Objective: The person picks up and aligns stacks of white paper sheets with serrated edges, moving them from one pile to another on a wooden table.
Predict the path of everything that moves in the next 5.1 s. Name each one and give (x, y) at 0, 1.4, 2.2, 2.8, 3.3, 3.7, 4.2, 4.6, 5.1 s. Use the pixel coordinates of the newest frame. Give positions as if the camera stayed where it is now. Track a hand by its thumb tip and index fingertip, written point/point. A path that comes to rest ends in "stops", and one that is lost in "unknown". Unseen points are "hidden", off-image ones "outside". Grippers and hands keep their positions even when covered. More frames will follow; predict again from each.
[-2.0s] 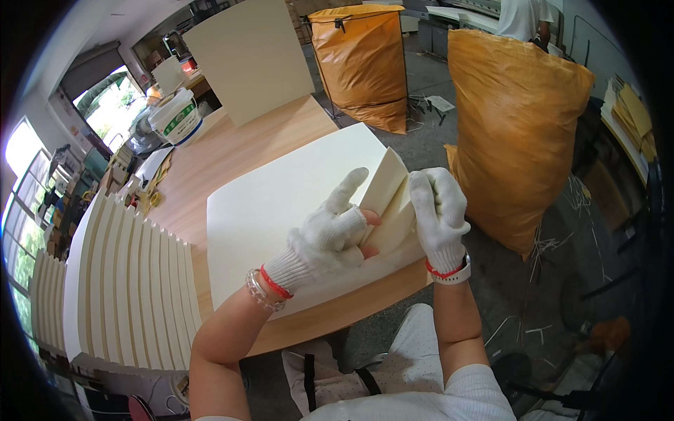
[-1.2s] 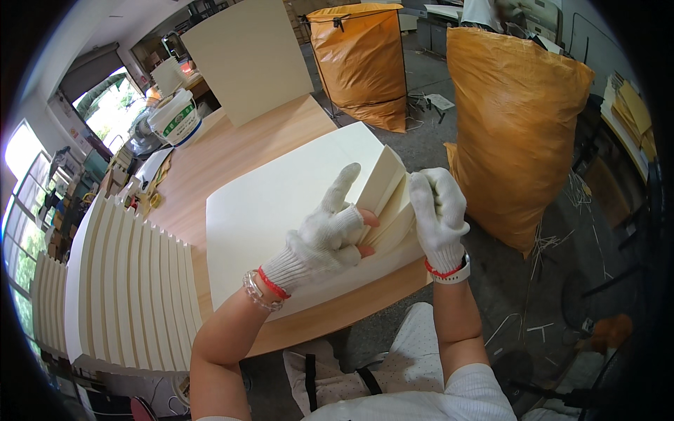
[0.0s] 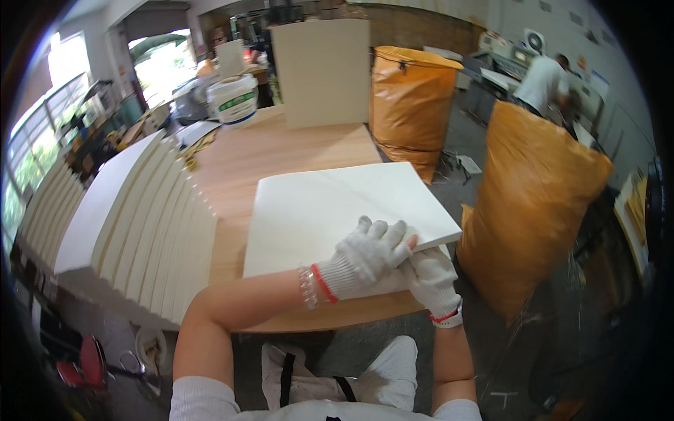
batch of white paper sheets: (337, 210) (195, 11) (100, 201) (97, 206) (96, 189) stops
batch of white paper sheets: hidden (320, 234) (320, 234) (320, 234) (320, 234) (320, 234) (348, 222) (352, 221) (353, 219)
left hand: (393, 259)/(409, 233) (188, 16)/outside (61, 249)/(62, 238) (65, 267)/(64, 253) (54, 265)/(46, 251) (197, 336)/(194, 334) (384, 258)/(382, 254) (374, 260)/(374, 257) (388, 270)/(396, 239)
right hand: (402, 263)/(403, 243) (225, 163)/(194, 154) (89, 236)/(113, 213) (98, 256)/(105, 240) (126, 273)/(114, 245) (426, 247)/(431, 235) (418, 228)/(437, 237) (430, 224)/(433, 218) (438, 218)/(440, 234)

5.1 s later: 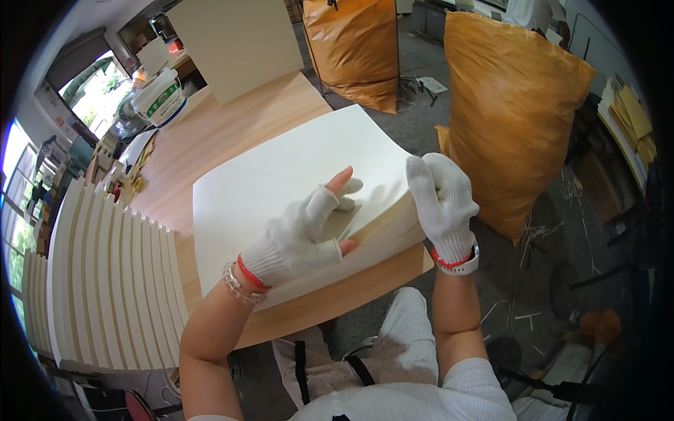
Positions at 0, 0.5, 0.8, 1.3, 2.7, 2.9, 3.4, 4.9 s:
left hand: (359, 249)/(359, 205) (350, 235)/(368, 207) (357, 246)/(366, 210) (350, 250)/(373, 215) (365, 247)/(362, 213) (365, 247)/(361, 213) (350, 238)/(369, 210) (353, 237)/(366, 216)
right hand: (411, 163)/(419, 183) (412, 162)/(415, 178) (407, 169)/(408, 161) (407, 171)/(407, 160) (410, 173)/(410, 167) (411, 172)/(412, 167) (407, 170)/(411, 176) (406, 169)/(415, 182)

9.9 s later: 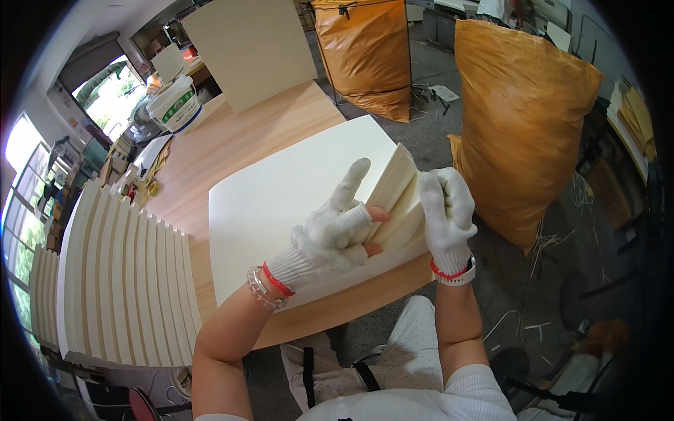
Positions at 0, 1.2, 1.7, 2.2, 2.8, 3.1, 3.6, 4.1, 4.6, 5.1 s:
batch of white paper sheets: (299, 206) (299, 205) (299, 205) (297, 207) (265, 198) (154, 164) (49, 130) (41, 160) (74, 274) (74, 277)
left hand: (366, 243)/(380, 220) (365, 251)/(366, 236) (367, 252)/(379, 228) (364, 239)/(389, 212) (300, 197)/(293, 143) (120, 215)/(84, 191) unknown
right hand: (422, 179)/(427, 192) (421, 178)/(424, 190) (422, 178)/(423, 189) (437, 192)/(438, 187) (339, 260)/(331, 244) (250, 312)/(233, 298) (197, 305)/(186, 256) (59, 228)/(57, 200) (56, 303)/(78, 266) (80, 333)/(75, 277)

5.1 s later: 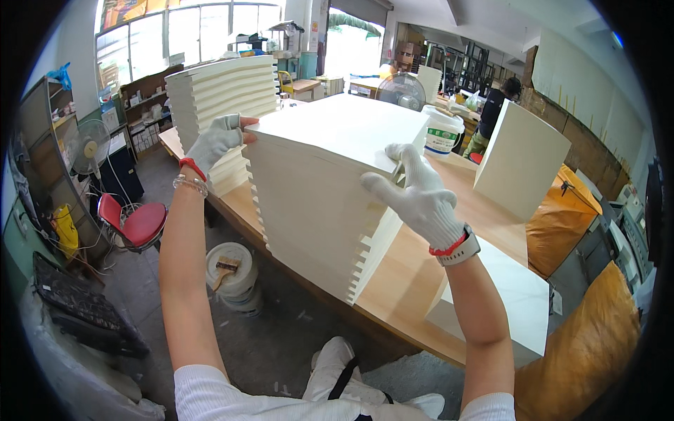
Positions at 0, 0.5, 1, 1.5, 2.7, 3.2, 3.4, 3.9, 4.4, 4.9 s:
batch of white paper sheets: (339, 133) (340, 134) (353, 111) stops
batch of white paper sheets: (511, 300) (511, 300) (511, 300) (510, 294) (524, 295) stops
left hand: (252, 137)/(258, 124) (243, 140)/(254, 126) (276, 175)/(267, 155) (501, 331)/(505, 330) (511, 338)/(531, 321) (512, 339)/(527, 328) (508, 341)/(520, 333) (505, 337)/(522, 334) (510, 333)/(531, 331) (514, 338)/(530, 330)
right hand: (365, 179)/(394, 154) (363, 181)/(391, 157) (492, 310)/(492, 302) (542, 342)/(541, 354) (554, 325)/(549, 338) stops

